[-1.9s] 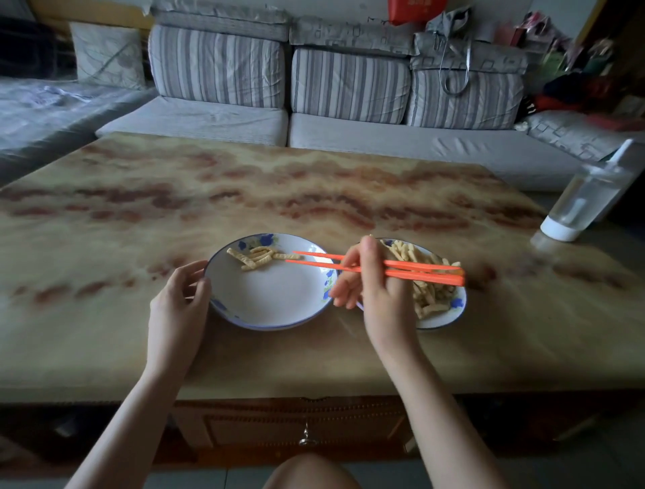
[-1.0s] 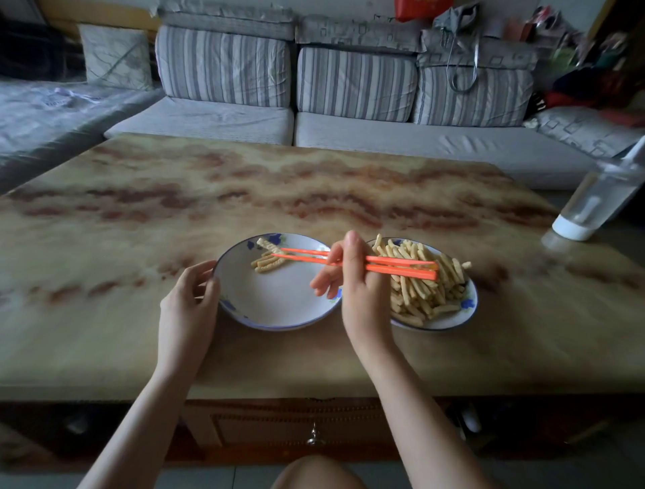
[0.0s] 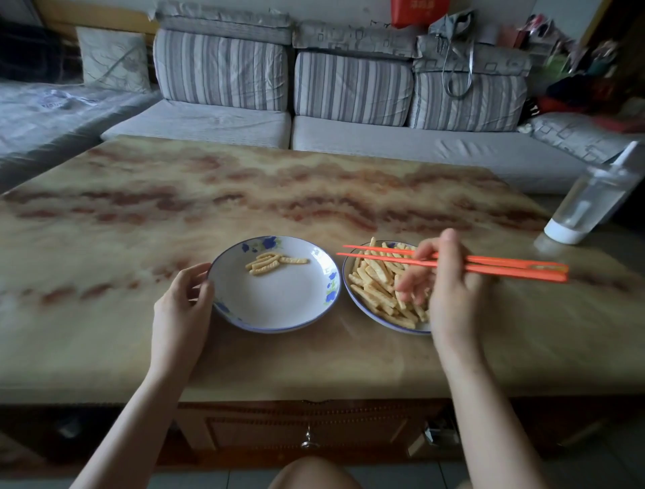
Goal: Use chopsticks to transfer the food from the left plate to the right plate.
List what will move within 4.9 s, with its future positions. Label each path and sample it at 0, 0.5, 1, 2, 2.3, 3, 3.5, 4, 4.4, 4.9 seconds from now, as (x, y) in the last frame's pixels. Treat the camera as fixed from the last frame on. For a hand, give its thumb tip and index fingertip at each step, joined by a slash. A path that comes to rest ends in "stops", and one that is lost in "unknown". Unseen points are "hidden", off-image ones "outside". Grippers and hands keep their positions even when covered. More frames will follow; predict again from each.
pair of orange chopsticks: (453, 261) (328, 269) (359, 267) (465, 266) (366, 258) (497, 266) (523, 274) (425, 261) (331, 265) (352, 265)
pale yellow snack stick: (294, 260) (294, 260) (294, 260) (294, 260) (294, 260) (362, 251) hidden hidden hidden hidden
pale yellow snack stick: hidden hidden (265, 263) (265, 263) (265, 263) (265, 263) (265, 263) (265, 263) (265, 263) (279, 270)
right hand: (448, 234)/(418, 260) (323, 247)/(308, 271) (359, 240)/(338, 272) (457, 234)/(424, 262) (364, 233)/(346, 259) (494, 235)/(459, 264) (521, 245)/(491, 279) (419, 234)/(391, 263) (329, 242)/(313, 266) (350, 237)/(331, 268)

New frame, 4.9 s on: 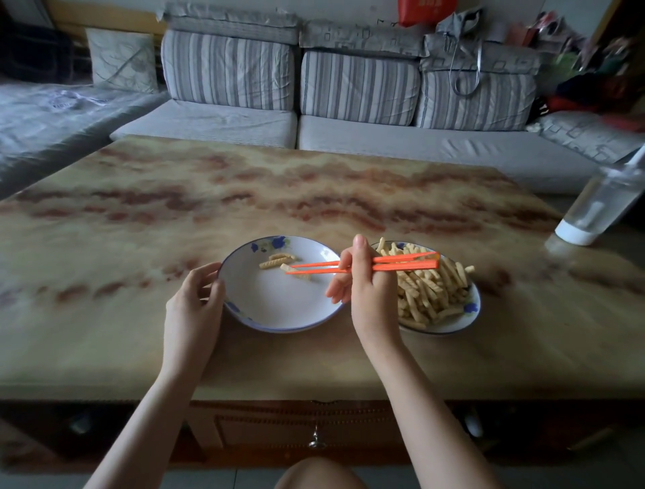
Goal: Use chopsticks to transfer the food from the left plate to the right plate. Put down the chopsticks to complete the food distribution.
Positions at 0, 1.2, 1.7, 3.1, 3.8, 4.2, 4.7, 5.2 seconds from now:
pair of orange chopsticks: (363, 265) (432, 256) (336, 267) (536, 270) (360, 261) (350, 260) (440, 259) (548, 290)
pale yellow snack stick: (273, 263) (273, 263) (273, 263) (407, 277) hidden hidden hidden hidden
pale yellow snack stick: (282, 256) (282, 256) (282, 256) (282, 256) (282, 256) (282, 256) (330, 244) hidden
right hand: (361, 238)/(342, 268) (428, 228)/(401, 254) (328, 244)/(316, 266) (529, 242)/(493, 274) (355, 237)/(338, 261) (347, 238)/(330, 262) (435, 233)/(407, 258) (544, 259)/(508, 285)

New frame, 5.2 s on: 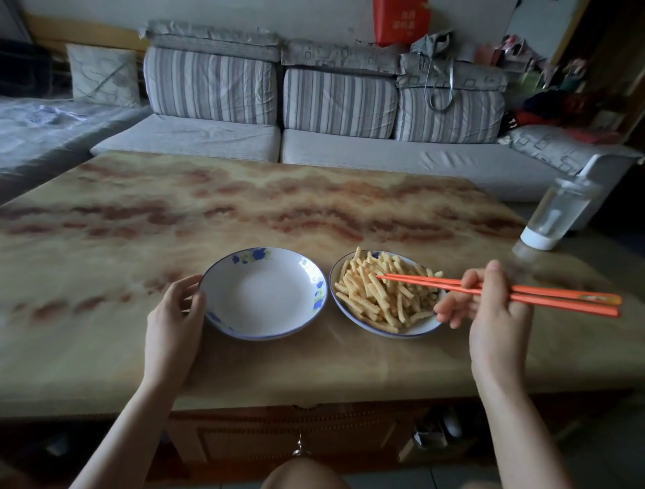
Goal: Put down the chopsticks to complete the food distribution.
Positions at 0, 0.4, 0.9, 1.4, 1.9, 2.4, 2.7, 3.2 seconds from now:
pair of orange chopsticks: (499, 291) (499, 304) (518, 306) (575, 328) (538, 327) (500, 307) (491, 308) (484, 312)
left hand: (200, 293)/(203, 276) (201, 293)/(203, 276) (182, 287)/(178, 267) (483, 301)/(487, 310) (500, 276)/(497, 285) (495, 274)/(478, 265) (520, 324)/(501, 320) (493, 355)/(492, 343)
right hand: (495, 264)/(465, 288) (494, 276)/(462, 300) (519, 276)/(483, 299) (581, 298)/(537, 319) outside/(554, 380) (507, 344)/(513, 354) (481, 331)/(503, 343) (487, 331)/(506, 337)

